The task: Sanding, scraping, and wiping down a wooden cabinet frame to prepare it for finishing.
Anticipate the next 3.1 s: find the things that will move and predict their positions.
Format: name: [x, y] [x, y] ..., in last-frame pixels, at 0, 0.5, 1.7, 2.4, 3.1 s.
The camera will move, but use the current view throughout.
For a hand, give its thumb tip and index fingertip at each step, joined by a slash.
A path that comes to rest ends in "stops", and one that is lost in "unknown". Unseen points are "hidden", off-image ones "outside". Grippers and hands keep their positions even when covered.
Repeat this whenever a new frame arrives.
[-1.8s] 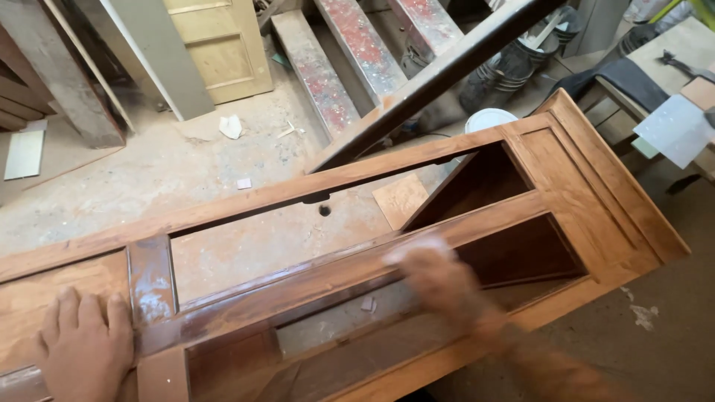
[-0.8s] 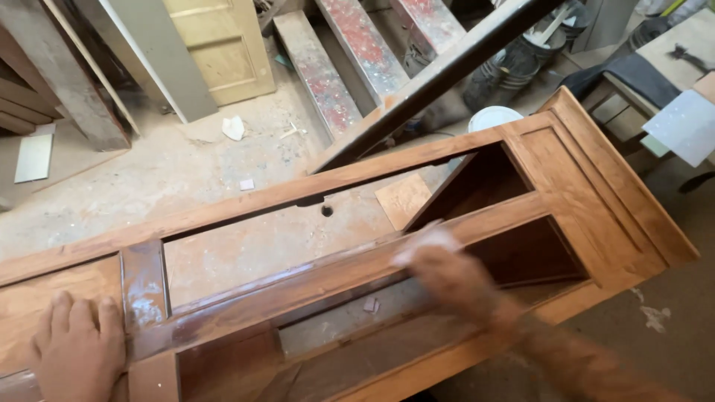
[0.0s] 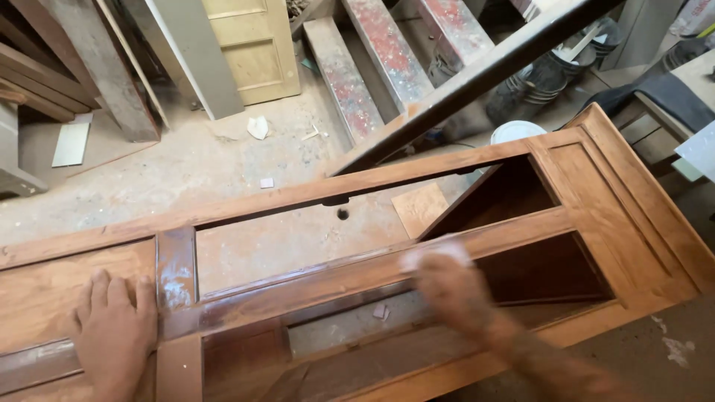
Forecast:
folded pale pink sandpaper: [436, 257] [426, 262] [591, 258] [463, 319] [413, 367]
left hand: [143, 283]/[122, 280] [140, 286]/[120, 283] [457, 297]/[447, 266] [463, 349]/[433, 301] [413, 361]/[418, 365]
right hand: [424, 272]/[428, 278] [416, 273]/[420, 282] [612, 245]/[608, 270] [483, 316]/[461, 299] [440, 346]/[423, 334]

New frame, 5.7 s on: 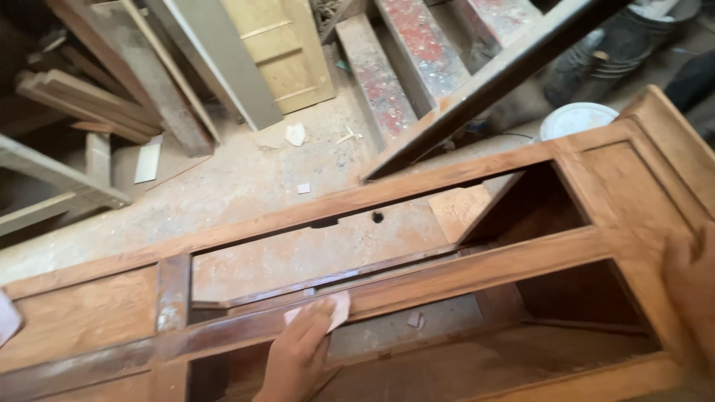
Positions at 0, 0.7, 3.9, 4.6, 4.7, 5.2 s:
folded pale pink sandpaper: [320, 310] [454, 271] [301, 312] [458, 273] [521, 255] [529, 252]
left hand: [327, 328]/[334, 309] [452, 290]/[468, 267] [314, 326]/[328, 302] [453, 294]/[469, 267] [505, 278]/[514, 262] [516, 276]/[521, 263]
right hand: [678, 237]/[696, 261] [668, 238]/[701, 231] [674, 243]/[679, 256] [677, 242]/[708, 228] stops

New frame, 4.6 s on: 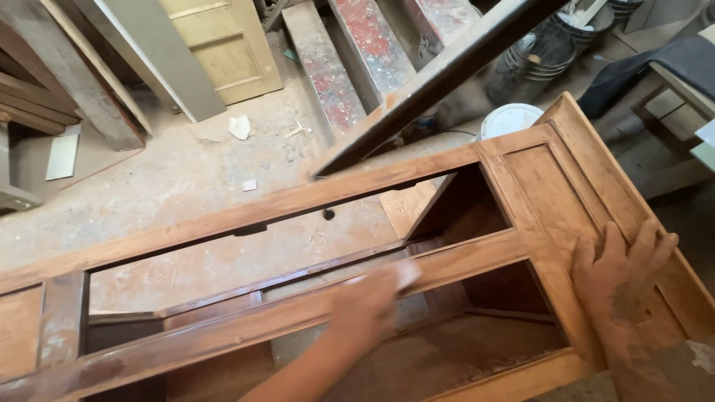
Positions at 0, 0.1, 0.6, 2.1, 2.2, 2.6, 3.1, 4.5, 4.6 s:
folded pale pink sandpaper: [393, 277] [453, 256] [460, 254] [16, 398] outside [132, 379] [274, 356] [390, 289] [360, 294]
left hand: [389, 299]/[404, 270] [438, 280]/[447, 264] [447, 277]/[453, 265] [22, 390]/[54, 369] outside outside/[123, 376] [273, 377]/[274, 348] [226, 313]/[190, 347] [227, 313]/[194, 344]

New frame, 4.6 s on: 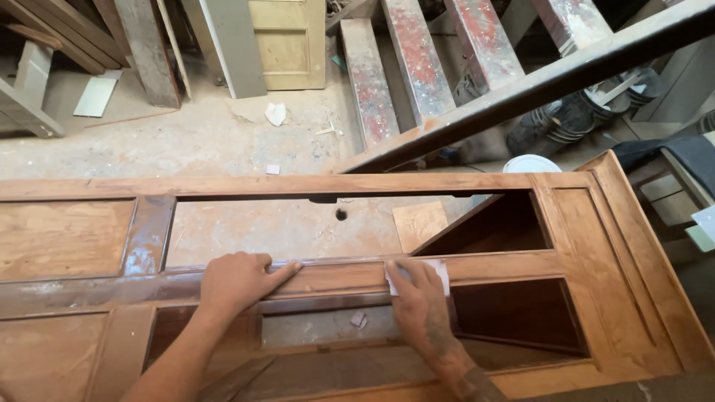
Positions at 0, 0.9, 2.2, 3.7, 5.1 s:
folded pale pink sandpaper: [418, 277] [401, 278] [465, 271] [469, 273] [548, 266]
right hand: [409, 293]/[388, 263] [368, 282]/[379, 283] [460, 266]/[451, 261] [481, 279]/[457, 266] [554, 269]/[539, 260]

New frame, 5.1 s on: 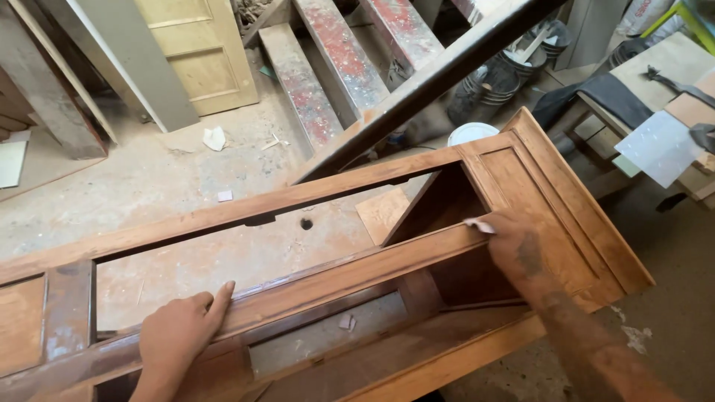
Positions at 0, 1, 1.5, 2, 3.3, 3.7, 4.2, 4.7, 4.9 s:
folded pale pink sandpaper: [484, 226] [494, 359] [466, 330] [438, 301] stops
left hand: [229, 288]/[205, 330] [308, 277]/[296, 253] [355, 319]/[346, 299] outside outside outside outside outside outside
right hand: [490, 226]/[475, 221] [493, 349]/[483, 349] unknown

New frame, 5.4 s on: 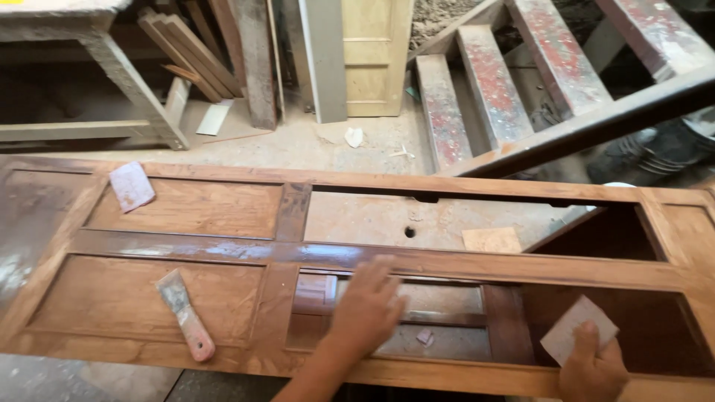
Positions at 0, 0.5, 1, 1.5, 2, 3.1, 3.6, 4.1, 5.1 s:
folded pale pink sandpaper: [579, 332] [564, 306] [441, 279] [336, 267] [300, 264] [336, 265] [325, 269] [292, 268] [350, 270]
left hand: [403, 299]/[398, 281] [225, 265]/[219, 258] [207, 222]/[199, 217] [215, 213]/[205, 204] [214, 211]/[204, 203] [212, 212]/[201, 203] stops
right hand: [592, 325]/[582, 333] [553, 291]/[563, 288] [425, 294]/[417, 276] [336, 287]/[325, 274] [304, 282]/[297, 281] [337, 290]/[327, 276] [331, 288]/[324, 279] [295, 298]/[291, 292] [339, 292]/[331, 284]

